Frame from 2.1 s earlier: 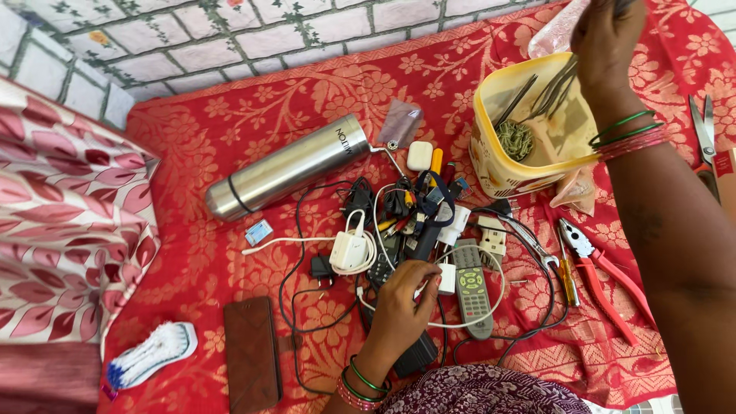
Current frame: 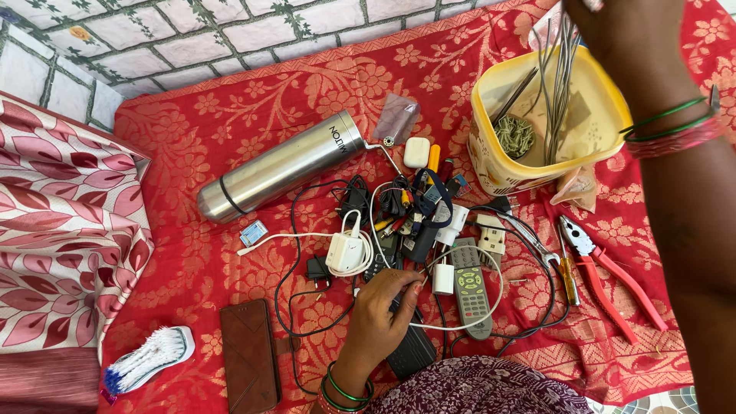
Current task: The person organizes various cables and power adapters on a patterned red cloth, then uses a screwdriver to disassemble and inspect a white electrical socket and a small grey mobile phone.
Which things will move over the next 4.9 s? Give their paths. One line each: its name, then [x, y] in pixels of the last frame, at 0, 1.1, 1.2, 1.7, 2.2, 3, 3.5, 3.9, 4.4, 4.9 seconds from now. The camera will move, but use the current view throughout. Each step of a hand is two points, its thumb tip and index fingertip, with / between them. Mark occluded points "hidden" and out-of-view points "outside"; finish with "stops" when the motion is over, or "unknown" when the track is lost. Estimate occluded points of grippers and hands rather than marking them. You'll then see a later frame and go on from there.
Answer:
bundle of thin metal rods: [560, 75] [545, 154] stops
grey remote control: [470, 287] [470, 287] [470, 287] [470, 287] [500, 283] [651, 260] stops
white electrical socket connector: [491, 239] [491, 239] [491, 239] [491, 239] [491, 239] [503, 238] [500, 250] [530, 289] [526, 278] [507, 340]
black power adapter brick: [412, 351] [412, 351] [412, 351] [412, 351] [412, 351] [388, 347] [362, 324] stops
left hand: [417, 286]/[418, 279] [405, 340]/[404, 333] [404, 345]/[405, 335] [492, 382]/[491, 370] [484, 371]/[477, 358] [475, 342]/[475, 333] [448, 320]/[447, 312] [457, 324]/[456, 318] [478, 346]/[473, 335] [516, 360]/[506, 328]
right hand: [582, 12]/[591, 1] [598, 48]/[593, 42] [651, 100]/[636, 100] [509, 276]/[507, 261] [503, 307]/[519, 265] [519, 266]/[513, 248] [495, 254]/[516, 226] [549, 274]/[519, 262] [541, 265]/[523, 257] [522, 297]/[516, 299]

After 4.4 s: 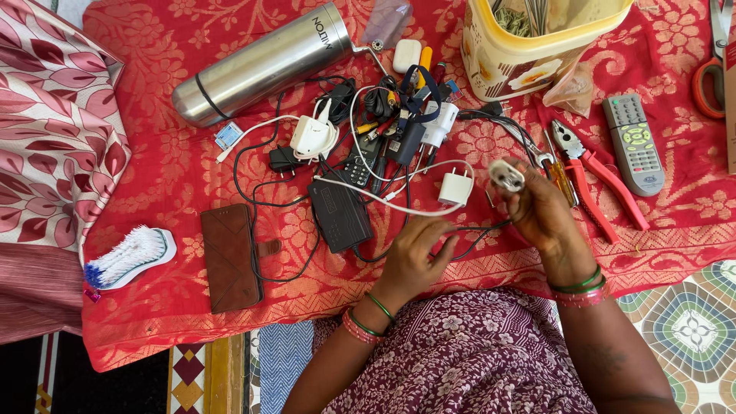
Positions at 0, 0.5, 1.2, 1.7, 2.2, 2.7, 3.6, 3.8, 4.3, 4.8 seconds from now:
white electrical socket connector: [507, 178] [480, 222] [477, 237] [472, 242] [491, 206] [488, 188] [477, 227] [466, 223] [438, 221] [446, 235]
yellow-handled screwdriver: [559, 173] [559, 173] [559, 173] [559, 173] [559, 173] [559, 173] [559, 173] [559, 173] [554, 165] [582, 173]
left hand: [453, 240]/[449, 229] [488, 239]/[479, 206] [485, 255]/[484, 235] [488, 256]/[487, 237] [444, 218]/[456, 205] [450, 222]/[458, 215] [476, 240]/[473, 209] [466, 233]/[461, 206] [433, 213]/[441, 203] [456, 245]/[454, 220]
right hand: [524, 169]/[506, 163] [501, 196]/[495, 200] [489, 201]/[479, 208] [480, 207]/[463, 207] [522, 216]/[531, 186] [518, 190]/[523, 159] [493, 198]/[473, 203] [480, 215]/[463, 232] [566, 173]/[572, 173] [590, 177]/[592, 173]

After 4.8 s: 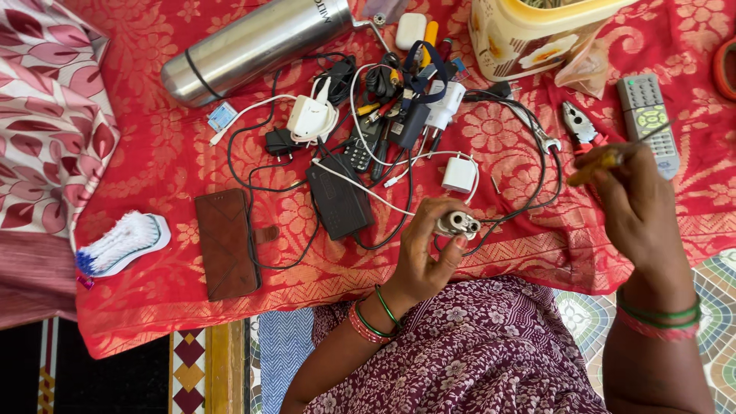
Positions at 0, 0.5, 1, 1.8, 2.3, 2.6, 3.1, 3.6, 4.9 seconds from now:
white electrical socket connector: [459, 224] [458, 232] [456, 240] [456, 258] [458, 257] [457, 252] [463, 256] [458, 258] [441, 232]
yellow-handled screwdriver: [604, 161] [593, 234] [580, 208] [527, 240] [518, 248] [517, 234] [517, 231] [522, 233] [510, 238]
left hand: [464, 235]/[462, 209] [467, 244]/[460, 214] [444, 224]/[461, 197] [436, 246]/[471, 218] [443, 251]/[467, 217] [447, 252]/[463, 221] [457, 241]/[483, 236] [443, 228]/[457, 207] [437, 205]/[432, 216]
right hand: [605, 167]/[607, 162] [632, 248]/[645, 232] [609, 219]/[621, 189] [580, 243]/[579, 206] [558, 262]/[570, 211] [541, 243]/[583, 204] [539, 236]/[541, 194] [549, 240]/[549, 206] [551, 263]/[513, 222]

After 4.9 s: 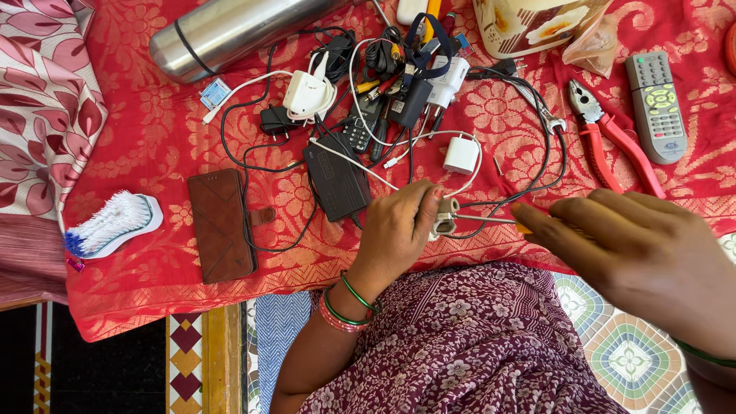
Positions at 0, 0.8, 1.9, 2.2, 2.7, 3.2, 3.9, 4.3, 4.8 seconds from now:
white electrical socket connector: [444, 217] hidden [465, 189] [468, 188] [465, 191] [486, 179] [487, 177] [482, 177] [480, 175]
yellow-handled screwdriver: [520, 224] [514, 200] [539, 148] stops
left hand: [440, 189]/[434, 200] [455, 180]/[436, 187] [454, 216]/[462, 190] [466, 209]/[468, 185] [452, 204]/[443, 175] [448, 196]/[443, 183] [435, 186]/[426, 181] [445, 185]/[434, 173] [435, 180]/[427, 176]
right hand: [560, 249]/[521, 207] [506, 214]/[496, 198] [513, 165]/[510, 144] [488, 187]/[486, 153] [482, 201]/[484, 173] [509, 185]/[502, 168] [516, 182]/[512, 163] [505, 187]/[507, 166] [502, 182]/[502, 163]

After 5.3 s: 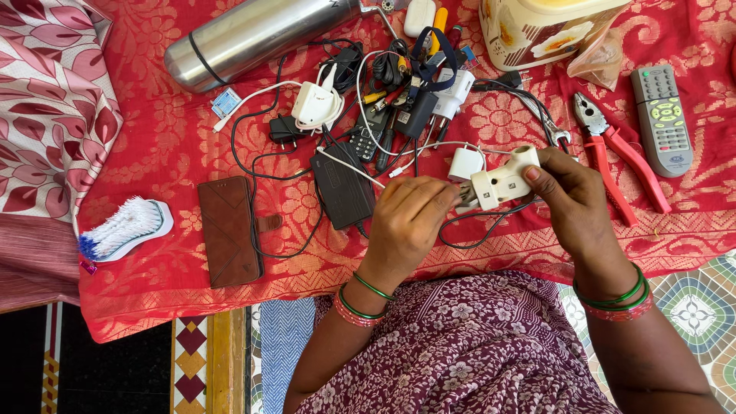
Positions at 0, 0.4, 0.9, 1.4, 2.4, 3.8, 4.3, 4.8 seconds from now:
white electrical socket connector: [499, 183] [492, 180] [492, 177] [484, 173] [491, 164] [491, 206] [469, 166] [467, 163]
left hand: [454, 203]/[453, 189] [449, 192]/[438, 184] [449, 189]/[441, 180] [443, 183]/[435, 183] [448, 179]/[441, 167] [499, 218]/[500, 168] [457, 185]/[452, 154] [453, 182]/[444, 151]
right hand: [529, 170]/[517, 164] [512, 188]/[519, 167] [515, 179]/[522, 162] [509, 174]/[511, 162] [517, 154]/[515, 149] [491, 174]/[473, 175] [509, 171]/[499, 153] [509, 166]/[497, 147]

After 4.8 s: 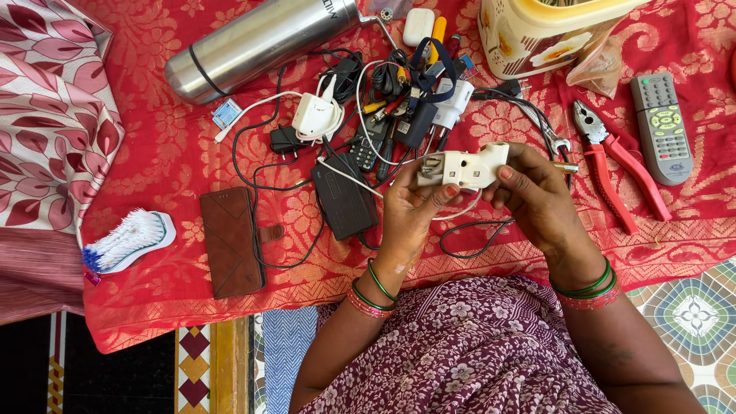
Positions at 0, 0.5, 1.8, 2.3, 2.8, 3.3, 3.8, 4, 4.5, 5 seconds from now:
white electrical socket connector: [463, 168] [445, 171] [426, 194] [426, 194] [434, 186] [419, 186] [420, 198] [417, 201] [423, 200] [426, 200]
yellow-handled screwdriver: [561, 167] [561, 167] [492, 229] [467, 224] [471, 223] [460, 224] [461, 231] [456, 235] [453, 238] [473, 236]
left hand: [451, 187]/[441, 157] [425, 173]/[430, 143] [397, 174]/[439, 172] [419, 182]/[447, 182] [444, 191]/[452, 173] [398, 166]/[437, 177] [381, 177]/[434, 175] [381, 178]/[437, 178] [399, 182]/[444, 185] [402, 182]/[444, 192]
right hand: [505, 170]/[493, 151] [493, 200]/[480, 193] [501, 246]/[500, 222] [481, 243]/[479, 220] [479, 228]/[469, 223] [472, 225]/[451, 224] [476, 239]/[471, 213] [471, 245]/[466, 216] [474, 250]/[465, 218] [476, 240]/[474, 223]

